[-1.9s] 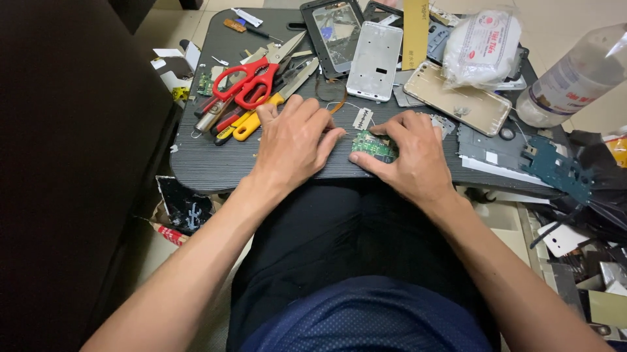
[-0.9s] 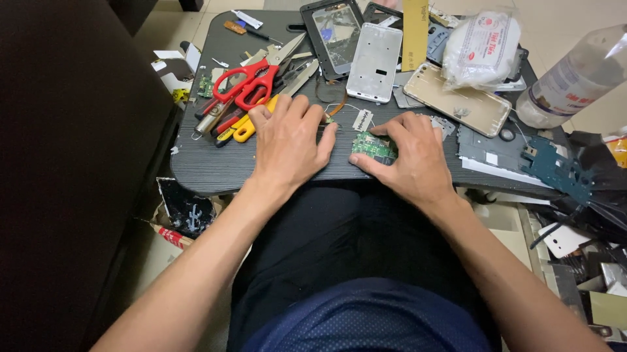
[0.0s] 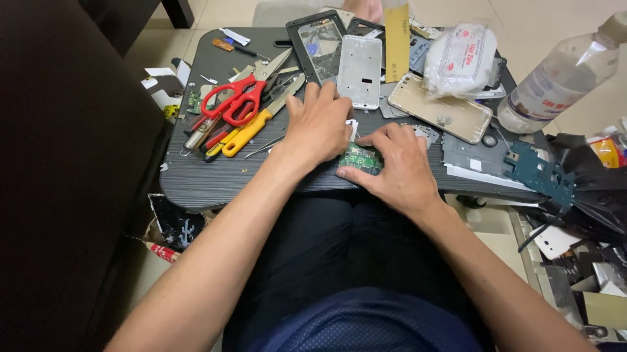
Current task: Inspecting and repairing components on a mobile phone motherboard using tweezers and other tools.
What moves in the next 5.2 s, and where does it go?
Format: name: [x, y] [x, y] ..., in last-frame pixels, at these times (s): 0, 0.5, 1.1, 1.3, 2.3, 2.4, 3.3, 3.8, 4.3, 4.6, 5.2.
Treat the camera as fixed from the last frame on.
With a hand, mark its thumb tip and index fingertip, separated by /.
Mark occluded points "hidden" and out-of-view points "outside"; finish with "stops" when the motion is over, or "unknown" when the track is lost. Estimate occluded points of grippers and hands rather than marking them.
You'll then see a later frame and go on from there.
green phone motherboard: [362, 159] [369, 141] [370, 148] stops
razor blade: [351, 130] [325, 105] [343, 135] [345, 135] [348, 137] [347, 136] hidden hidden hidden hidden hidden
left hand: [345, 128]/[344, 119] [320, 111]/[318, 107] [335, 140]/[339, 134] [338, 140]/[343, 138] stops
right hand: [341, 173]/[360, 147] [348, 154]/[376, 128] [367, 147]/[358, 126] [362, 153]/[354, 129] stops

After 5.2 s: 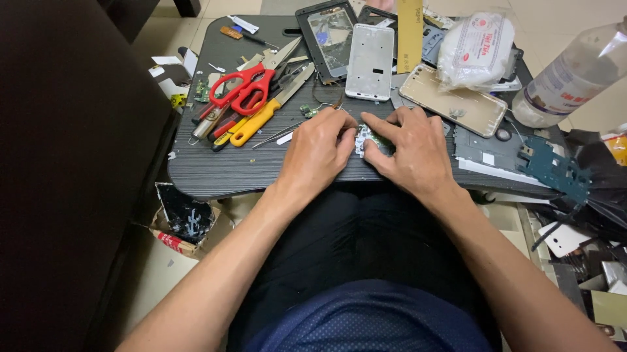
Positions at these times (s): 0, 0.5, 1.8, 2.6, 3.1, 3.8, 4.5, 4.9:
green phone motherboard: [374, 143] [374, 142] [374, 143] [376, 153] [366, 160] stops
left hand: [350, 131]/[353, 130] [349, 131]/[352, 130] [350, 133]/[352, 130] [344, 121]/[346, 117] [337, 117]/[338, 112] [342, 123]/[344, 117] stops
right hand: [366, 141]/[365, 119] [367, 141]/[366, 119] [366, 141]/[367, 122] [377, 125]/[374, 130] [364, 131]/[362, 138] [363, 132]/[361, 144] stops

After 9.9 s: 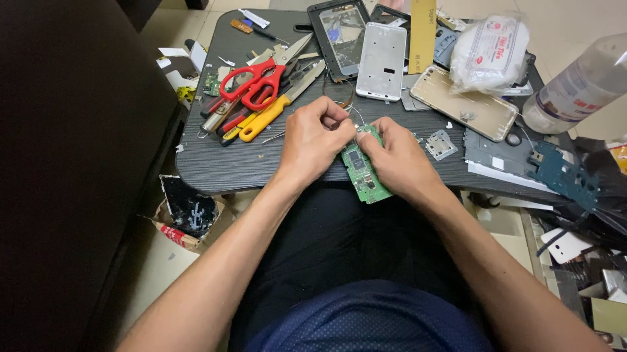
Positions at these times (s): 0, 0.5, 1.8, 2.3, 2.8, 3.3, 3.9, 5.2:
razor blade: [357, 128] [357, 129] [356, 127] [356, 126] [357, 127] [357, 128] [357, 129] [352, 113]

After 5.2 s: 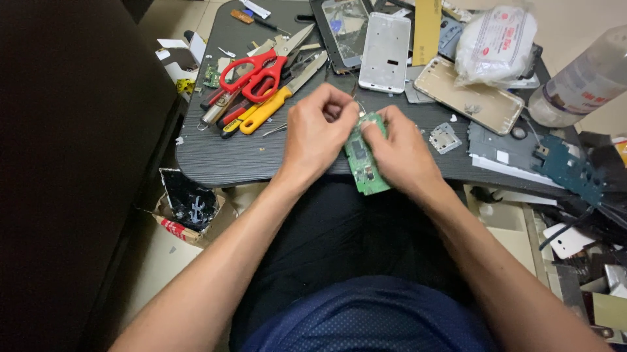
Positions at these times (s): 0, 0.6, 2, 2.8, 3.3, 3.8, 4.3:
green phone motherboard: [366, 154] [362, 122] [355, 131] [352, 133] [377, 87] stops
razor blade: [358, 106] [334, 84] [332, 90] [316, 82] [359, 106] [369, 120] [371, 123]
left hand: [352, 110]/[353, 107] [332, 90]/[332, 88] [329, 101]/[331, 88] [317, 91]/[313, 77] [355, 111]/[358, 105] [360, 126]/[366, 123] [364, 129]/[369, 128]
right hand: [370, 126]/[370, 130] [372, 106]/[378, 98] [360, 132]/[371, 98] [361, 138]/[371, 126] [390, 87]/[385, 87] [382, 97]/[383, 91] [384, 97]/[383, 92]

